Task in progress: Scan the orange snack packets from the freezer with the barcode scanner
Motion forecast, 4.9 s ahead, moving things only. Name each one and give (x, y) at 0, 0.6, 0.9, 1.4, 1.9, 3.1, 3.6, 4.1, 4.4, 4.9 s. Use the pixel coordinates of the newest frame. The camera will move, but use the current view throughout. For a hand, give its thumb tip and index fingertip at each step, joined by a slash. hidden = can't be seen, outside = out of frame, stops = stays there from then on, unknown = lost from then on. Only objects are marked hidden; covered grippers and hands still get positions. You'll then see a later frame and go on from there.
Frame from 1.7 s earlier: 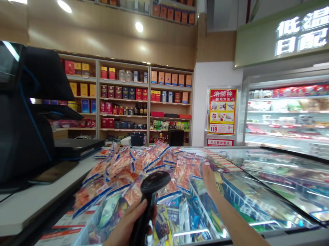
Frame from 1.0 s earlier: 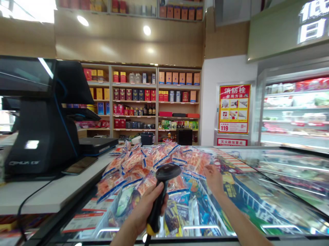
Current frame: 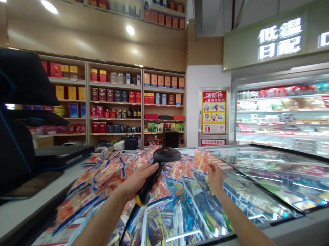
black barcode scanner: (157, 171) (166, 192) (170, 194) (169, 184) (163, 185) (161, 187) (155, 183) (154, 183) (149, 187) (156, 190)
orange snack packet: (203, 161) (200, 163) (197, 160) (223, 160) (232, 152) stops
orange snack packet: hidden hidden hidden hidden (188, 163) (194, 155) (222, 165) (222, 154) stops
orange snack packet: hidden hidden hidden hidden hidden hidden (177, 170) (177, 170) (182, 165) (185, 162)
left hand: (159, 166)/(161, 175) (168, 186)/(169, 196) (172, 187)/(173, 195) (172, 177)/(173, 186) (166, 179)/(167, 188) (163, 181)/(165, 187) (159, 177)/(160, 188) (157, 177)/(158, 188) (152, 180)/(154, 189) (159, 182)/(160, 191)
right hand: (208, 166)/(207, 165) (209, 170)/(208, 170) (206, 171)/(205, 171) (232, 169)/(231, 171) (215, 167)/(216, 167) (204, 165)/(204, 166) (230, 172)/(230, 174) (186, 170)/(187, 173) (187, 167)/(186, 167) (194, 164)/(192, 166)

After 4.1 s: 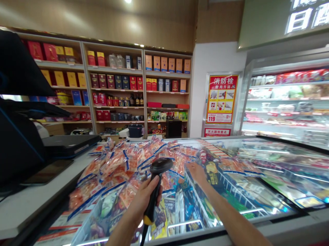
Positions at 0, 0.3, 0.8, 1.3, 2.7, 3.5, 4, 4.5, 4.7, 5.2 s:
black barcode scanner: (156, 182) (151, 186) (158, 189) (160, 185) (158, 188) (161, 186) (160, 183) (155, 184) (156, 188) (159, 189)
orange snack packet: (179, 165) (185, 161) (188, 158) (220, 163) (231, 162) stops
orange snack packet: hidden hidden hidden (186, 153) (191, 155) (213, 164) (220, 161) stops
right hand: (188, 164)/(189, 166) (190, 161)/(189, 160) (197, 159)/(195, 159) (227, 163)/(225, 164) (198, 163)/(197, 165) (221, 167)/(220, 170) unknown

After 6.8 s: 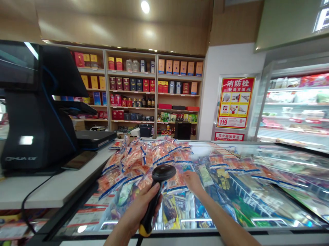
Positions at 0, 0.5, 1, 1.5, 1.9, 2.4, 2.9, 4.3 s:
black barcode scanner: (157, 191) (162, 188) (164, 175) (173, 177) (180, 178) (174, 178) (162, 181) (158, 188)
orange snack packet: (177, 179) (196, 180) (201, 157) (205, 154) (207, 156) (213, 160) (211, 156) (216, 158)
left hand: (160, 183)/(160, 192) (165, 181)/(165, 191) (168, 169)/(169, 177) (177, 171)/(177, 181) (184, 172)/(184, 181) (179, 172)/(178, 182) (167, 175)/(167, 184) (163, 181)/(162, 192)
right hand: (183, 174)/(182, 177) (200, 170)/(200, 174) (209, 159)/(207, 159) (211, 156)/(210, 156) (213, 157)/(212, 157) (218, 160)/(217, 159) (214, 156)/(215, 154) (196, 170)/(194, 172)

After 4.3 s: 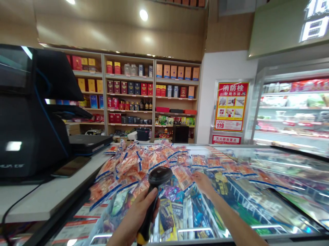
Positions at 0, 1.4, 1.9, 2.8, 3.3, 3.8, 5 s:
black barcode scanner: (154, 196) (175, 194) (175, 196) (164, 184) (172, 191) (197, 204) (173, 202)
orange snack packet: (183, 177) (204, 158) (205, 158) (216, 161) hidden hidden hidden
orange snack packet: hidden hidden hidden (199, 159) (206, 156) (225, 168) (273, 189)
left hand: (158, 189)/(158, 200) (179, 190)/(179, 200) (179, 194)/(179, 205) (167, 181)/(167, 196) (176, 190)/(176, 202) (201, 199)/(200, 210) (178, 197)/(177, 207)
right hand: (194, 175)/(191, 178) (212, 163)/(212, 163) (213, 163)/(212, 163) (204, 164)/(204, 164) (214, 165)/(213, 165) (236, 180)/(235, 181) (250, 186)/(252, 179)

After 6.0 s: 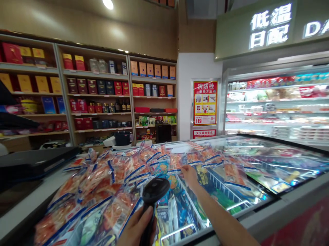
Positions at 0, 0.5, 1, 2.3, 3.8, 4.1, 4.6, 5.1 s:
black barcode scanner: (150, 208) (174, 213) (192, 211) (129, 212) (167, 213) (141, 220) (118, 227) (127, 222)
orange snack packet: (177, 163) (194, 165) (222, 172) (220, 175) stops
orange snack packet: hidden hidden hidden (151, 155) (206, 173) (197, 175) stops
orange snack packet: hidden hidden hidden hidden hidden hidden (141, 174) (155, 163)
left hand: (154, 207)/(156, 218) (180, 210)/(179, 221) (198, 207)/(198, 219) (135, 207)/(137, 209) (172, 207)/(173, 221) (146, 213)/(147, 230) (124, 218)/(126, 232) (131, 217)/(133, 231)
right hand: (182, 168)/(181, 169) (202, 175)/(202, 175) (227, 181)/(227, 181) (158, 154)/(157, 154) (210, 177)/(212, 179) (208, 176)/(211, 172) (152, 173)/(152, 173) (162, 165)/(161, 166)

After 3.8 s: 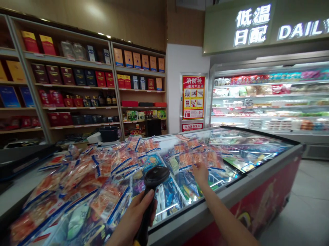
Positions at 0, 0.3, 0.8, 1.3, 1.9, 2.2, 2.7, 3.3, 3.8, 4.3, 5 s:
black barcode scanner: (151, 195) (126, 205) (103, 213) (112, 208) (157, 192) (161, 191) (165, 194) (175, 194) (148, 200) (100, 212) (92, 214)
orange snack packet: (188, 160) (180, 162) (180, 162) (180, 162) hidden hidden hidden hidden hidden hidden hidden
orange snack packet: hidden hidden (128, 167) (142, 156) (183, 152) (186, 153) (193, 155) (210, 163) (206, 166) stops
orange snack packet: hidden hidden hidden hidden (129, 173) (129, 173) (129, 173) (129, 173) (129, 173) (129, 173) (145, 165)
left hand: (155, 190)/(156, 201) (131, 198)/(132, 212) (109, 205)/(111, 217) (116, 203)/(119, 215) (161, 187)/(161, 198) (165, 186)/(165, 195) (169, 189)/(169, 199) (178, 189)/(179, 201) (151, 193)/(152, 205) (107, 204)/(109, 217) (97, 209)/(102, 215)
right hand: (193, 164)/(194, 166) (191, 163)/(193, 160) (139, 164)/(140, 165) (149, 157)/(148, 158) (192, 160)/(192, 160) (195, 162)/(195, 162) (203, 163)/(203, 164) (217, 173)/(216, 175) (205, 168)/(206, 162) unknown

